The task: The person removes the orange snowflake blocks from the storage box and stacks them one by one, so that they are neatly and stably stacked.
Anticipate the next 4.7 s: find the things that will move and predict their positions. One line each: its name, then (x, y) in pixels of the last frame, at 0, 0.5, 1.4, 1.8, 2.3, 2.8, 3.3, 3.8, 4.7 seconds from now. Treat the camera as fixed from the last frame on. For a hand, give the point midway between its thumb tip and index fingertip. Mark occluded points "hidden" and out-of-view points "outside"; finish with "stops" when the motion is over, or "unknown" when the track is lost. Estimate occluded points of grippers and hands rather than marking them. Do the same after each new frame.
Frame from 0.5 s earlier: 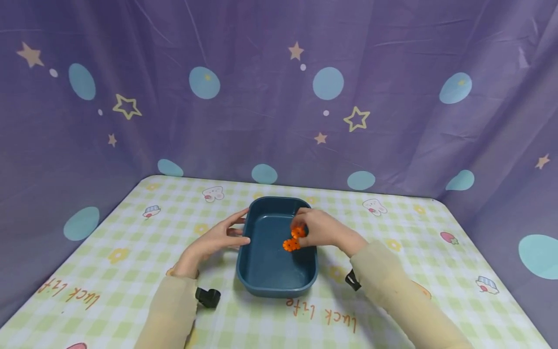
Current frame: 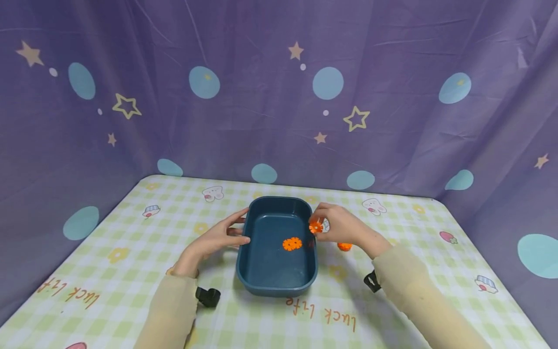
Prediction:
orange snowflake block: (316, 228) (339, 233) (346, 240) (346, 241) (344, 245) stops
right hand: (306, 230) (329, 235) (334, 243) (334, 241) (321, 230) (299, 229) (287, 239) stops

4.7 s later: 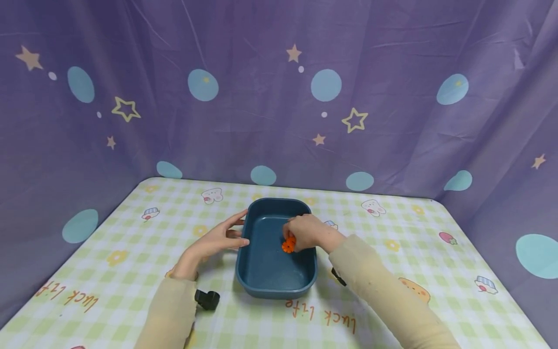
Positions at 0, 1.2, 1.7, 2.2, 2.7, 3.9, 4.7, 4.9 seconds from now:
orange snowflake block: (291, 240) (310, 225) (333, 227) (344, 240) (344, 243) hidden (345, 244) (345, 244)
right hand: (285, 244) (301, 228) (325, 230) (334, 241) (334, 244) (281, 246) (281, 251) (280, 251)

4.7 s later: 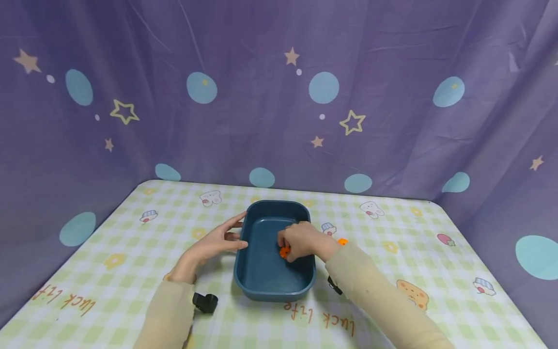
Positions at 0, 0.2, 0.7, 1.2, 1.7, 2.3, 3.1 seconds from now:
orange snowflake block: (285, 251) (285, 250) (287, 243) (301, 231) (323, 231) (344, 242) (343, 245)
right hand: (279, 253) (279, 254) (280, 248) (293, 237) (314, 232) (332, 244) unknown

